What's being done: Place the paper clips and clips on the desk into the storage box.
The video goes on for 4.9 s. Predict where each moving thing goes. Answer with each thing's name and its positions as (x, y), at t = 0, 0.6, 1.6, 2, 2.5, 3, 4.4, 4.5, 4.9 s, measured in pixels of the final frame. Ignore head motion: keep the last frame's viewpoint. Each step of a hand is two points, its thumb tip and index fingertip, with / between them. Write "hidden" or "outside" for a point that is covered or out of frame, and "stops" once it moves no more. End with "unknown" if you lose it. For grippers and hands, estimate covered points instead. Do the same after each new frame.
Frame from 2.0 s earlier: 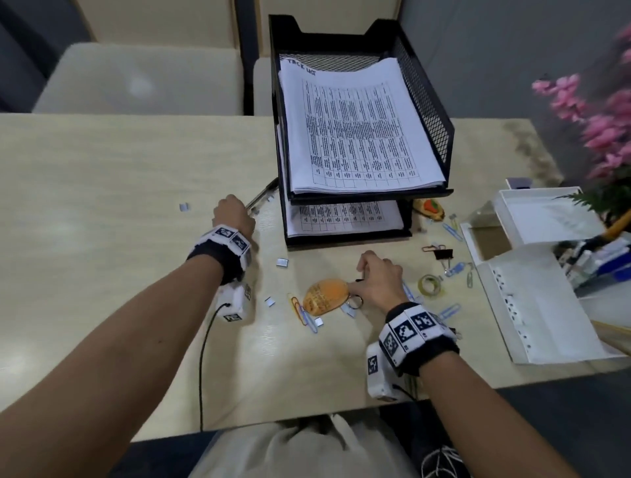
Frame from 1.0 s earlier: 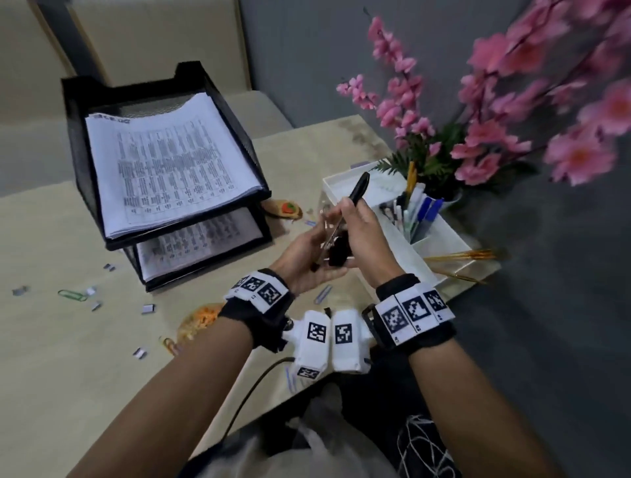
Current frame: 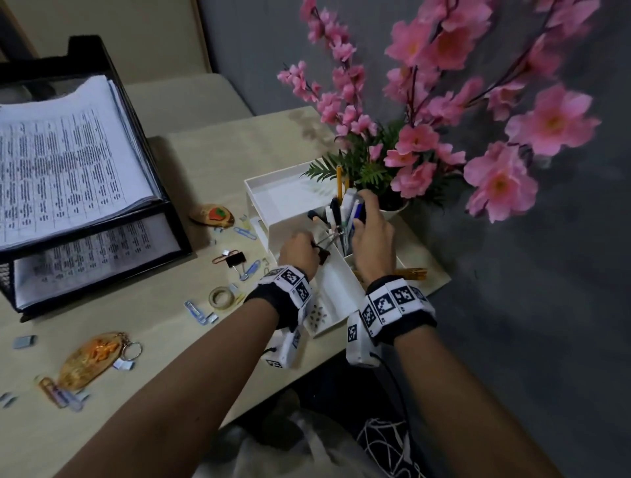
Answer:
large black binder clip: (321, 251) hidden (332, 274) stops
medium black binder clip: (236, 259) (236, 259) (260, 253) (322, 253) (313, 253) stops
small tape roll: (222, 298) (222, 298) (215, 286) (234, 268) (271, 262) (293, 267) stops
bunch of paper clips: hidden hidden hidden hidden hidden hidden (182, 278) (178, 288) (179, 292)
left hand: (315, 246)/(311, 248) (274, 250)/(273, 253) (205, 276)/(208, 276) (228, 265)/(229, 259) (222, 280)/(229, 277) (237, 295)/(235, 284) (189, 260)/(178, 283) (188, 266)/(184, 281) (177, 270)/(193, 277)
right hand: (359, 223)/(357, 192) (299, 220)/(288, 202) (258, 261)/(253, 252) (307, 251)/(305, 243) (275, 262)/(277, 254) (294, 254)/(293, 249) (254, 271)/(267, 273) (258, 273)/(266, 272) (218, 282)/(215, 289)

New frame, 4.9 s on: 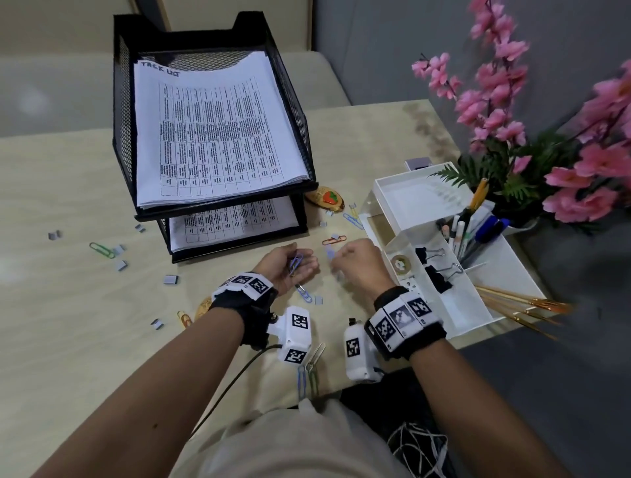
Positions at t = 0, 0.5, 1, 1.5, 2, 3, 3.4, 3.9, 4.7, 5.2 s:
red paper clip: (334, 239) (334, 239) (334, 239) (334, 239) (334, 239) (334, 239) (323, 247) (296, 259) hidden hidden
blue paper clip: (304, 294) (304, 294) (304, 294) (304, 294) (304, 294) (304, 294) (304, 294) (304, 294) (294, 284) hidden
bunch of paper clips: (295, 265) (262, 263) (274, 258) (259, 258) (261, 266) (253, 262) (259, 262) (280, 278) (221, 292) (257, 305)
left hand: (294, 245)/(311, 254) (270, 249)/(267, 258) (282, 247)/(278, 255) (266, 246)/(263, 254) (263, 247)/(265, 253) (260, 248)/(256, 257) (266, 250)/(263, 256) (275, 254)/(293, 263) (230, 274)/(225, 283) (251, 280)/(257, 292)
right hand: (336, 264)/(334, 271) (346, 237)/(347, 219) (353, 240)/(353, 236) (356, 235)/(350, 233) (356, 239)/(354, 233) (344, 237)/(340, 239) (341, 250)/(335, 245) (301, 261)/(301, 261) (307, 286)/(300, 291) (280, 290)/(280, 283)

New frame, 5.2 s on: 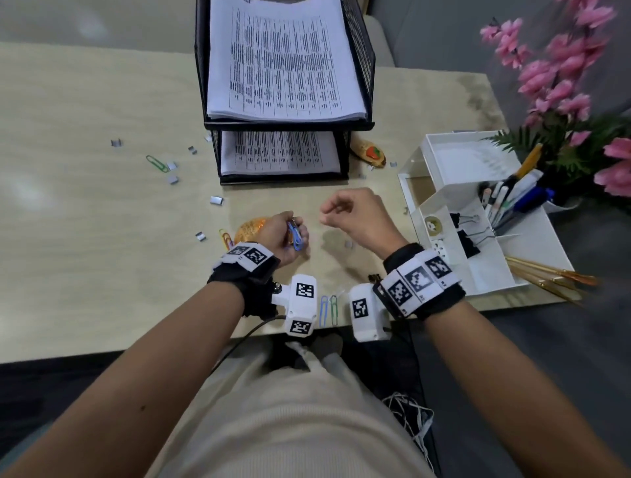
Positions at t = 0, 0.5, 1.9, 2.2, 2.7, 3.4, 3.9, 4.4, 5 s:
bunch of paper clips: (295, 235) (279, 263) hidden hidden (176, 246) (185, 226) (164, 231) (150, 222) (106, 211)
blue paper clip: hidden (241, 257) hidden (235, 251) (245, 253) (225, 240) hidden hidden hidden
orange paper clip: (227, 239) (227, 239) (227, 239) (227, 239) (227, 239) (227, 239) (227, 239) (216, 236) (150, 153)
left hand: (291, 212)/(298, 220) (288, 240)/(286, 252) (222, 206)/(217, 223) (183, 214)/(178, 228) (176, 220)/(167, 232) (184, 203)/(183, 212) (170, 209)/(162, 217) (147, 199)/(150, 205) (104, 191)/(99, 194)
right hand: (322, 219)/(322, 213) (331, 305)/(320, 307) (281, 247)/(271, 251) (243, 256)/(241, 256) (269, 250)/(261, 256) (242, 242)/(233, 248) (224, 231)/(227, 237) (218, 239)/(212, 239) (155, 152)/(152, 157)

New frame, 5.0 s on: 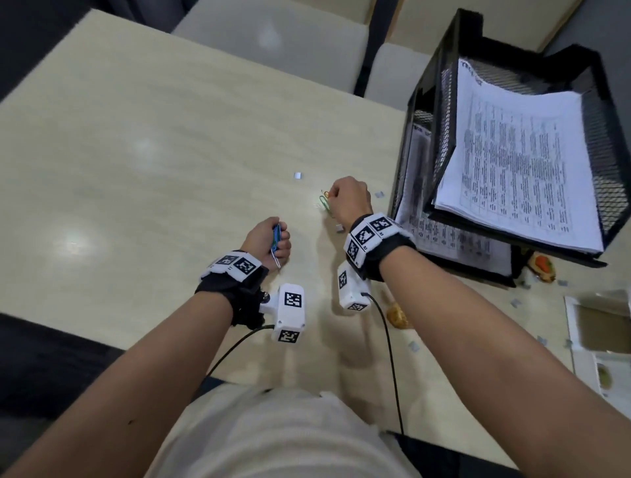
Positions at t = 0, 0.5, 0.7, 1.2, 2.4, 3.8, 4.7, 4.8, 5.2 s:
bunch of paper clips: (276, 240) (269, 256) (311, 267) (545, 358) (624, 456) stops
orange paper clip: (324, 193) (311, 226) (347, 238) outside hidden hidden hidden hidden hidden
bunch of staple pieces: hidden hidden hidden hidden hidden (480, 330) (473, 311) (471, 312) (471, 300)
left hand: (279, 221)/(282, 228) (276, 235)/(278, 246) (321, 246)/(323, 260) (549, 337)/(569, 355) outside (479, 305)/(508, 328) (475, 294)/(491, 307) (477, 294)/(495, 309) (473, 287)/(481, 298)
right hand: (338, 200)/(329, 201) (324, 227)/(319, 226) (356, 246)/(358, 247) outside outside (520, 330)/(532, 323) (537, 341)/(521, 333) (538, 333)/(526, 327) (555, 282)/(548, 281)

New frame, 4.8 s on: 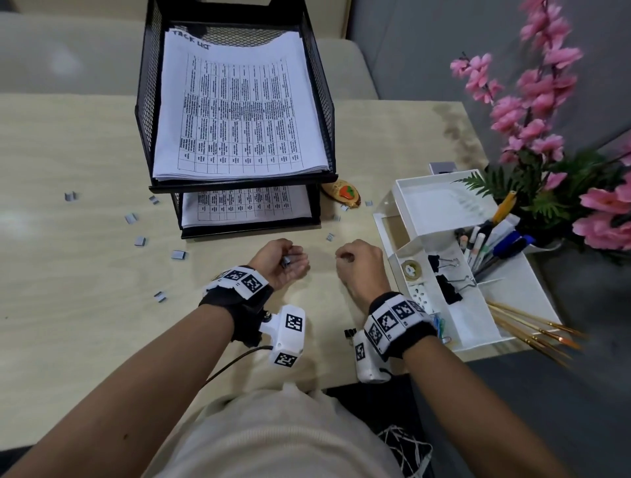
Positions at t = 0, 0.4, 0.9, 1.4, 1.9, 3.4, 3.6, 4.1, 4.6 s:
wooden strawberry keychain: (343, 193) (342, 193) (335, 205) (348, 191) (335, 228) (420, 169) (433, 187) (427, 198) (422, 208)
bunch of staple pieces: (286, 262) (280, 252) (266, 253) (273, 254) (271, 259) (300, 267) (304, 269) stops
left hand: (290, 244)/(301, 252) (284, 239)/(282, 246) (269, 239)/(267, 245) (279, 241)/(272, 247) (277, 246)/(272, 251) (305, 254)/(309, 261) (309, 255)/(314, 262) stops
right hand: (344, 256)/(337, 255) (348, 206)/(349, 207) (346, 221)/(348, 216) (361, 200)/(356, 202) (356, 242)/(351, 243) (421, 172)/(421, 153) (434, 196)/(429, 175) (427, 191)/(416, 160) (375, 288)/(369, 288)

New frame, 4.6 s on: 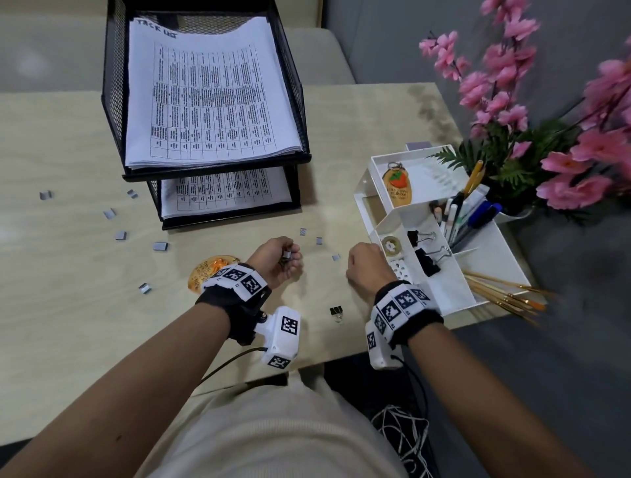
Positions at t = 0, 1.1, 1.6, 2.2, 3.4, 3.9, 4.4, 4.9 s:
bunch of staple pieces: (286, 255) (266, 253) (242, 249) (236, 264) (172, 284) (178, 282) (158, 295) (144, 294)
silver staple strip: (160, 246) (160, 246) (160, 246) (160, 246) (160, 246) (160, 246) (160, 246) (157, 264)
left hand: (291, 242)/(296, 248) (267, 236)/(270, 242) (242, 231)/(247, 236) (236, 245)/(246, 252) (177, 262)/(175, 272) (181, 258)/(173, 271) (163, 274)/(155, 285) (144, 271)/(155, 273)
right hand: (358, 266)/(352, 268) (331, 245)/(318, 244) (310, 241)/(306, 245) (286, 246)/(280, 244) (245, 292)/(235, 291) (217, 281)/(218, 279) (234, 297)/(227, 302) (133, 272)/(124, 269)

